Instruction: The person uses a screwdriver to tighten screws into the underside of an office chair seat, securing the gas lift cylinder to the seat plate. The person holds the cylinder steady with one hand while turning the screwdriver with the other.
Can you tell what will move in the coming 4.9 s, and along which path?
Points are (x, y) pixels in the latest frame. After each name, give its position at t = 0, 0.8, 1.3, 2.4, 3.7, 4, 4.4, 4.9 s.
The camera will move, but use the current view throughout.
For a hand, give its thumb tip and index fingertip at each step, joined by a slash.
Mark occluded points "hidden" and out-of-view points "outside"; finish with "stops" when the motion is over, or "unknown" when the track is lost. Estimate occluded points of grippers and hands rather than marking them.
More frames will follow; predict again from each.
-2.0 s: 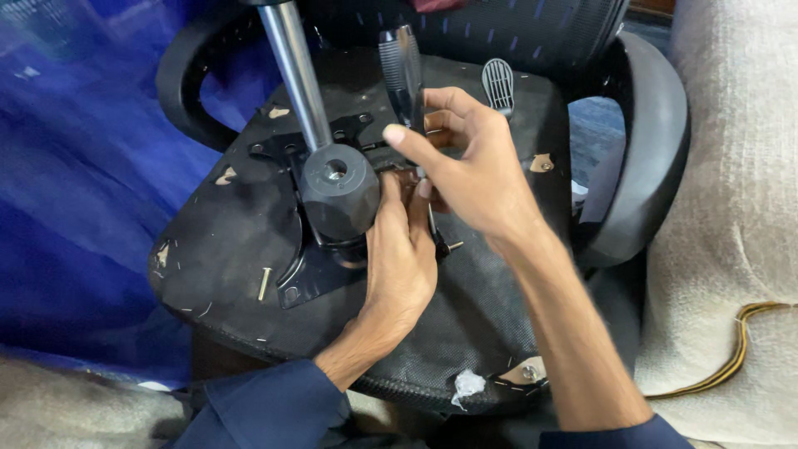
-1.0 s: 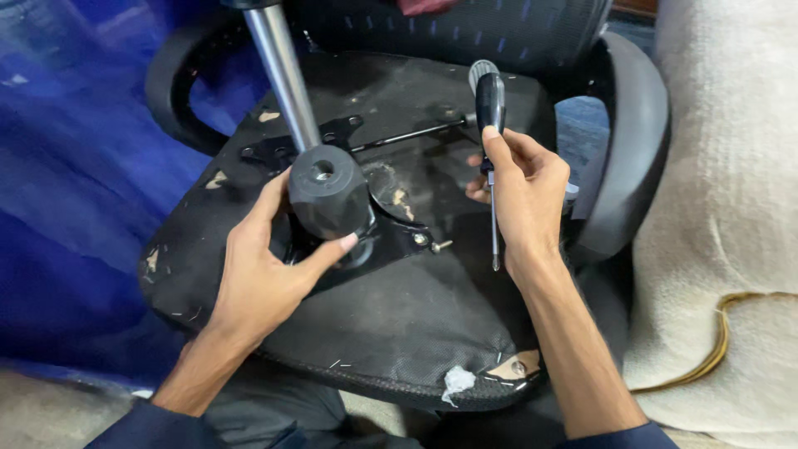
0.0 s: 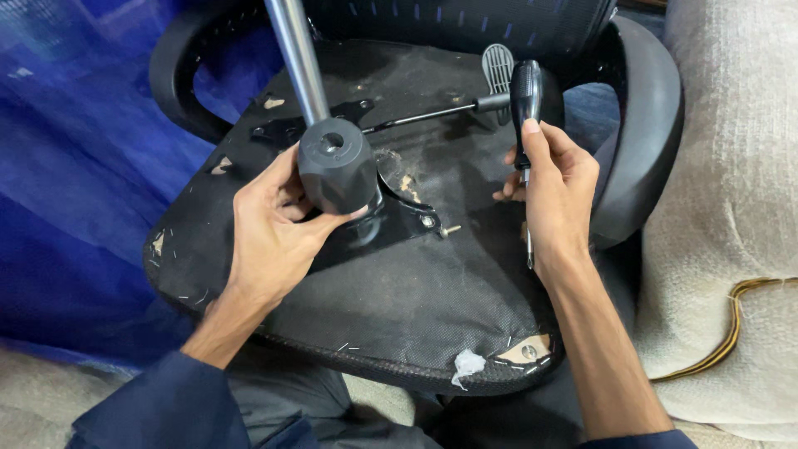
black-handled screwdriver: (527, 156) (467, 210) (457, 217) (538, 179) (506, 229) (481, 208) (456, 204) (463, 215)
black seat plate mechanism with knob and gas lift cylinder: (338, 170) (344, 173) (336, 174) (382, 167) (349, 215) (357, 213) (350, 208) (361, 196)
left hand: (362, 209)/(335, 140) (376, 212)/(330, 147) (372, 207)/(327, 138) (416, 203)/(369, 134) (377, 259)/(343, 182) (384, 258)/(329, 185) (394, 257)/(337, 216) (388, 257)/(356, 205)
right hand: (530, 125)/(510, 134) (433, 234)/(442, 222) (424, 233)/(447, 228) (550, 143)/(529, 156) (465, 202)/(466, 201) (439, 176)/(447, 198) (420, 167)/(407, 181) (436, 175)/(421, 189)

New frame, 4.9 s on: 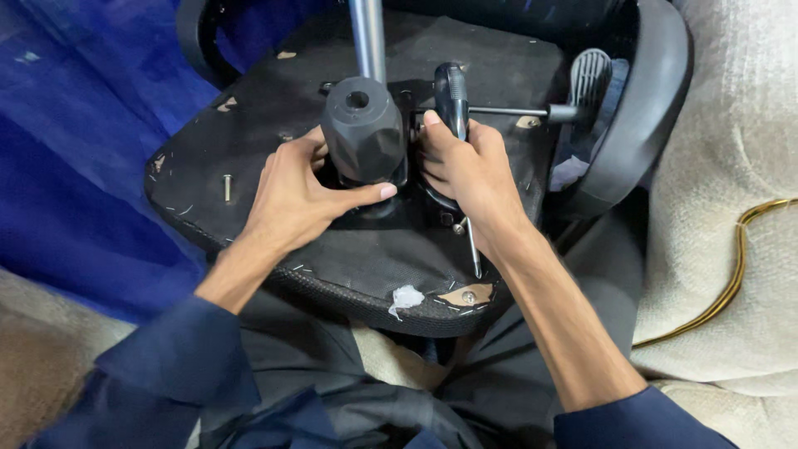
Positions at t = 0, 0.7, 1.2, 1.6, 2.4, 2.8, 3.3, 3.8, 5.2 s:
black-handled screwdriver: (459, 160) (503, 151) (500, 159) (493, 161) (520, 156) (516, 152) (509, 150) (508, 159) (496, 161)
black seat plate mechanism with knob and gas lift cylinder: (363, 130) (376, 133) (376, 133) (376, 133) (375, 136) (374, 142) (378, 145) (375, 154) (375, 154)
left hand: (385, 193)/(358, 144) (439, 265)/(429, 227) (488, 303)/(486, 269) (483, 276)/(470, 249) (425, 156)/(367, 129) (427, 166)/(370, 134) (436, 175)/(366, 119) (491, 255)/(487, 229) (489, 251)/(502, 246)
right hand: (435, 116)/(421, 134) (507, 81)/(478, 117) (487, 104)/(467, 142) (475, 106)/(454, 143) (523, 92)/(472, 108) (523, 91)/(472, 105) (524, 95)/(476, 103) (505, 130)/(486, 116) (494, 135)/(467, 107)

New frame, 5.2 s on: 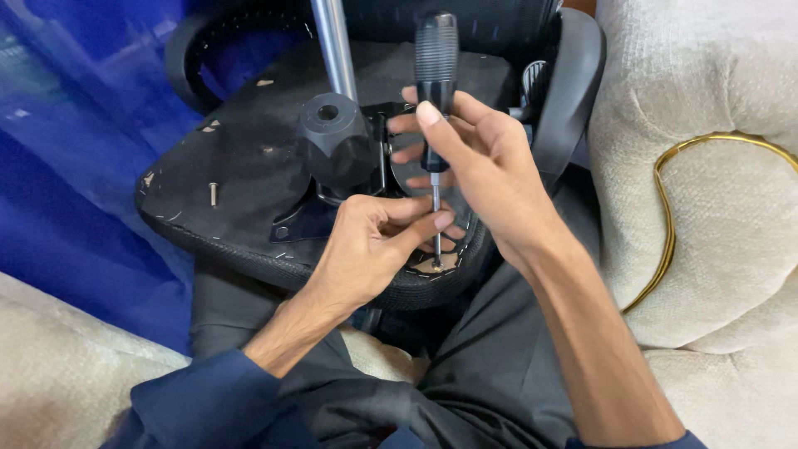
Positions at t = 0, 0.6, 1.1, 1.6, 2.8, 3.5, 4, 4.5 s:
black-handled screwdriver: (435, 140) (424, 138) (438, 136) (435, 135) (416, 140) stops
black seat plate mechanism with knob and gas lift cylinder: (337, 142) (337, 142) (335, 135) (349, 158) stops
left hand: (442, 220)/(455, 218) (371, 183)/(336, 172) (388, 138)/(351, 117) (401, 163)/(361, 136) (437, 228)/(435, 199) (438, 222)/(435, 208) (431, 220)/(442, 215) (438, 212)/(442, 207)
right hand: (424, 112)/(406, 98) (390, 150)/(408, 112) (417, 105)/(416, 125) (429, 125)/(422, 107) (396, 111)/(399, 108) (391, 148)/(414, 104) (413, 118)/(399, 80) (392, 128)/(412, 90)

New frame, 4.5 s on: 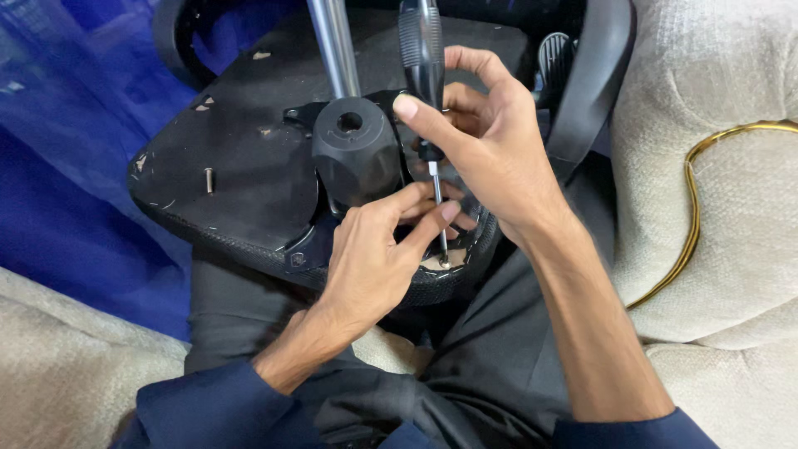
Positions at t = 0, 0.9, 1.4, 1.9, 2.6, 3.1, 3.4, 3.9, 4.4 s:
left hand: (456, 206)/(458, 199) (445, 203)/(463, 190) (455, 205)/(465, 189) (452, 208)/(456, 194) (454, 213)/(452, 201) (442, 207)/(459, 196) (445, 213)/(452, 197) (450, 216)/(456, 190) (438, 215)/(460, 200)
right hand: (406, 111)/(428, 65) (435, 87)/(415, 63) (399, 110)/(396, 72) (424, 113)/(419, 74) (407, 129)/(419, 94) (417, 122)/(415, 79) (408, 139)/(432, 106) (423, 132)/(429, 86) (432, 107)/(418, 72)

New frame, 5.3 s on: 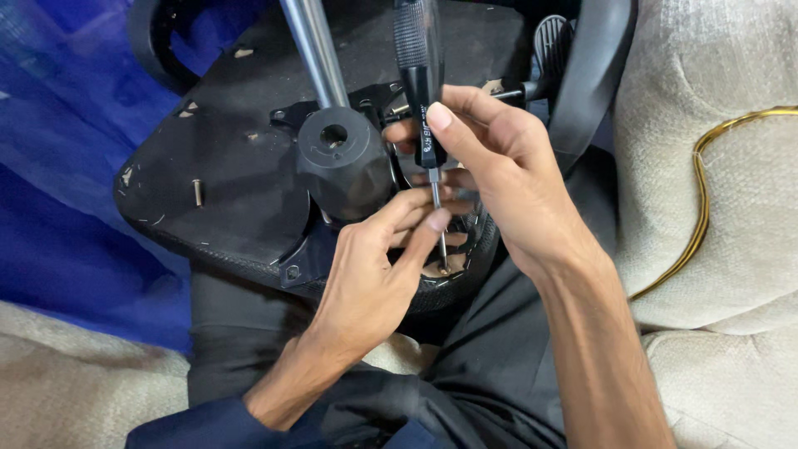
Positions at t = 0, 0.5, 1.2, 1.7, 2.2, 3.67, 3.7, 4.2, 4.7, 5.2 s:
black-handled screwdriver: (429, 132) (443, 133) (432, 134) (444, 131) (448, 137) (433, 134) (433, 134) (444, 132) stops
left hand: (446, 219)/(455, 203) (462, 220)/(445, 207) (454, 219)/(460, 200) (463, 225)/(460, 201) (459, 235)/(457, 215) (448, 219)/(463, 206) stops
right hand: (437, 116)/(413, 105) (431, 113)/(426, 110) (450, 86)/(413, 131) (448, 110)/(426, 120) (463, 105)/(431, 129) (454, 109)/(412, 128) (453, 108)/(411, 129) (457, 108)/(425, 121) (455, 113)/(433, 96) (437, 131)/(447, 92)

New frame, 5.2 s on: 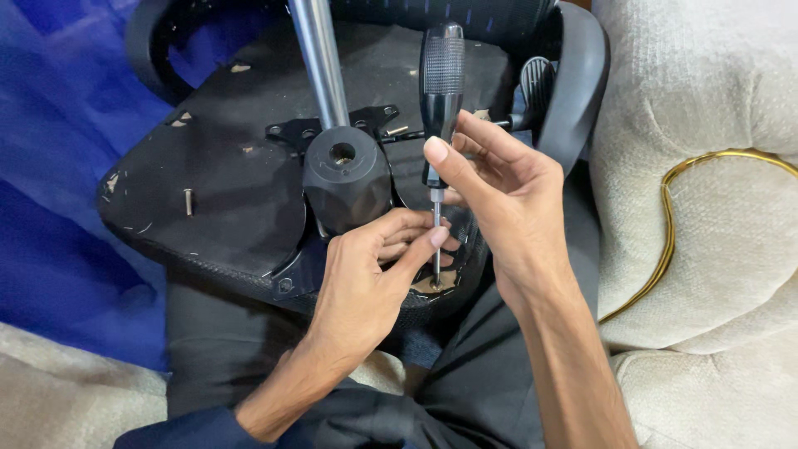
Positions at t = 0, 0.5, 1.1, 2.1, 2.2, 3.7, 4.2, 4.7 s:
left hand: (440, 232)/(445, 225) (440, 234)/(444, 228) (437, 239)/(443, 217) (440, 238)/(449, 210) (440, 239)/(449, 210) (443, 243)/(446, 222) (441, 240)/(445, 220) (448, 246)/(448, 227)
right hand: (434, 152)/(443, 117) (427, 149)/(448, 113) (443, 128)/(414, 135) (454, 120)/(424, 123) (456, 121)/(421, 112) (487, 122)/(436, 130) (466, 135)/(432, 133) (432, 150)/(434, 122)

